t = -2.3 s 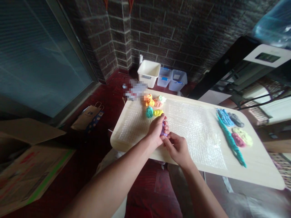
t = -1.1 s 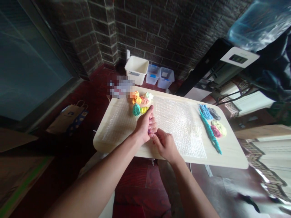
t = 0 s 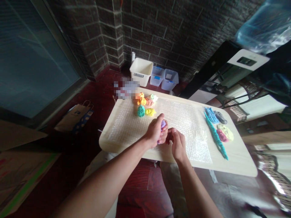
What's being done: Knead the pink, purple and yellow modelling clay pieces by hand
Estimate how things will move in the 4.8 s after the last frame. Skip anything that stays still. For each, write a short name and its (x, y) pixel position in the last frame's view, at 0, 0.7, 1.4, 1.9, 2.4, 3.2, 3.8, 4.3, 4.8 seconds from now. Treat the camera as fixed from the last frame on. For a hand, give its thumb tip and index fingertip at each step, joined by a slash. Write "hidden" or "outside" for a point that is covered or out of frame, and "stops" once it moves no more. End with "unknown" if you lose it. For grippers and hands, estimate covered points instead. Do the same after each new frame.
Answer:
purple modelling clay: (162, 128) (159, 130) (158, 130) (160, 131) (160, 131) (156, 130) (159, 127) (156, 125) (169, 124)
left hand: (165, 112)/(163, 129) (159, 108)/(161, 126) (161, 113)/(159, 130) (162, 115)/(158, 130) (161, 113)/(158, 130) (156, 110)/(153, 126) (151, 107)/(156, 121) (146, 106)/(163, 112) (165, 114)/(168, 114)
right hand: (173, 128)/(166, 137) (171, 127)/(164, 138) (170, 127)/(164, 140) (169, 128)/(166, 141) (169, 128)/(167, 140) (169, 127)/(166, 140) (175, 127)/(166, 136) (159, 133)/(161, 133) (174, 126)/(173, 124)

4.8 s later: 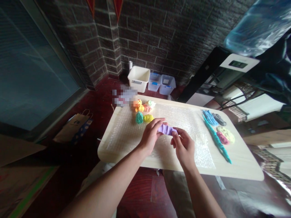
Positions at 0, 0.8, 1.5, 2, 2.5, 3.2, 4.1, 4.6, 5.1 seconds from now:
purple modelling clay: (167, 130) (175, 132) (171, 134) (157, 136) (155, 137) (156, 137) (157, 137) (156, 137) (154, 136)
left hand: (162, 120)/(165, 119) (175, 132)/(170, 126) (174, 139)/(176, 133) (157, 117)/(160, 132) (154, 120)/(161, 131) (161, 119)/(159, 132) (159, 122)/(154, 137) (157, 122)/(153, 136) (150, 115)/(152, 133)
right hand: (173, 131)/(171, 130) (171, 134)/(172, 125) (173, 133)/(172, 132) (184, 130)/(177, 132) (182, 130)/(176, 132) (181, 131)/(174, 133) (179, 130)/(173, 133) stops

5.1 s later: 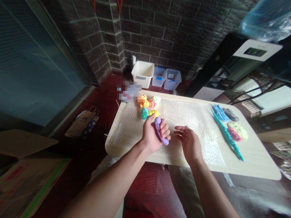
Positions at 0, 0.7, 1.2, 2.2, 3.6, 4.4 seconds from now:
purple modelling clay: (160, 131) (140, 125) (133, 117) (174, 124) (167, 133) (158, 132)
left hand: (155, 110)/(158, 128) (130, 108)/(141, 118) (132, 116)/(135, 116) (172, 128)/(174, 124) (167, 117)/(169, 126) (159, 113)/(163, 130)
right hand: (185, 126)/(178, 128) (140, 132)/(143, 128) (132, 126)/(135, 125) (169, 136)/(175, 133) (169, 144)/(170, 141) (171, 144)/(167, 145)

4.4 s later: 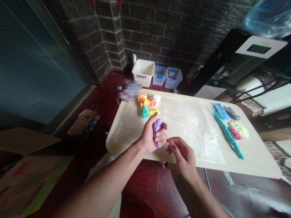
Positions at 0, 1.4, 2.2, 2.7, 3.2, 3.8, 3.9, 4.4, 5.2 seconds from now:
purple modelling clay: (158, 130) (158, 134) (160, 135) (160, 135) (172, 133) (183, 135) (185, 133) (188, 138) (198, 145)
left hand: (159, 111)/(163, 128) (162, 121)/(156, 133) (164, 122)/(157, 134) (157, 118)/(163, 131) (175, 129)/(175, 131) (178, 134)/(180, 129) (179, 136)/(178, 128) (185, 148)/(179, 140) (186, 150)/(179, 146)
right hand: (171, 142)/(167, 143) (168, 141)/(166, 143) (168, 142)/(164, 142) (173, 139)/(166, 142) (181, 135)/(176, 134) (182, 138)/(183, 131) (185, 137)/(185, 132) (197, 131)/(189, 129) (200, 135)/(200, 138)

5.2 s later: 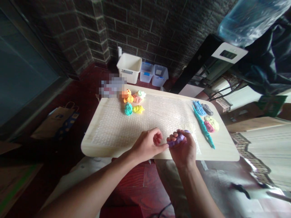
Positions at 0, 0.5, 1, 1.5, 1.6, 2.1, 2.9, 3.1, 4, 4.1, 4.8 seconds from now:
purple modelling clay: (178, 139) (181, 144) (180, 144) (170, 134) (171, 130) (130, 118) (84, 121) (87, 123) (101, 125) (103, 126) (150, 132)
left hand: (168, 145)/(162, 142) (168, 140)/(162, 145) (168, 140)/(162, 145) (162, 137)/(160, 132) (159, 128)/(158, 121) (126, 115)/(131, 103) (85, 105)/(104, 96) (91, 110)/(106, 96) (103, 109)/(117, 102) (107, 111)/(119, 103) (142, 115)/(150, 116)
right hand: (181, 130)/(181, 133) (185, 126)/(185, 141) (181, 128)/(182, 143) (171, 130)/(169, 127) (169, 126)/(170, 121) (119, 129)/(131, 107) (63, 140)/(86, 108) (70, 132)/(86, 106) (79, 141)/(99, 109) (82, 143)/(101, 110) (145, 136)/(145, 120)

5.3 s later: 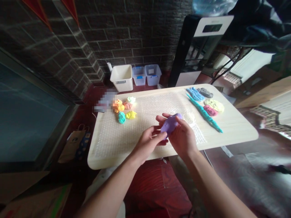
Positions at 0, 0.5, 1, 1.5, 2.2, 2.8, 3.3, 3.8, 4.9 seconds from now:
purple modelling clay: (170, 124) (161, 124) (161, 123) (161, 123) (157, 123) (149, 129) (151, 129) (141, 136) (156, 124)
left hand: (167, 131)/(167, 130) (157, 128)/(156, 124) (159, 127)/(157, 124) (157, 125)/(155, 122) (151, 120)/(149, 117) (149, 120)/(151, 123) (154, 125)/(158, 133) (127, 109)/(134, 124) (151, 125)/(152, 121)
right hand: (176, 116)/(164, 115) (166, 119)/(164, 115) (163, 124)/(166, 114) (164, 124)/(166, 115) (165, 121)/(163, 120) (156, 128)/(154, 130) (161, 122)/(159, 124) (147, 137)/(147, 143) (148, 135)/(156, 141)

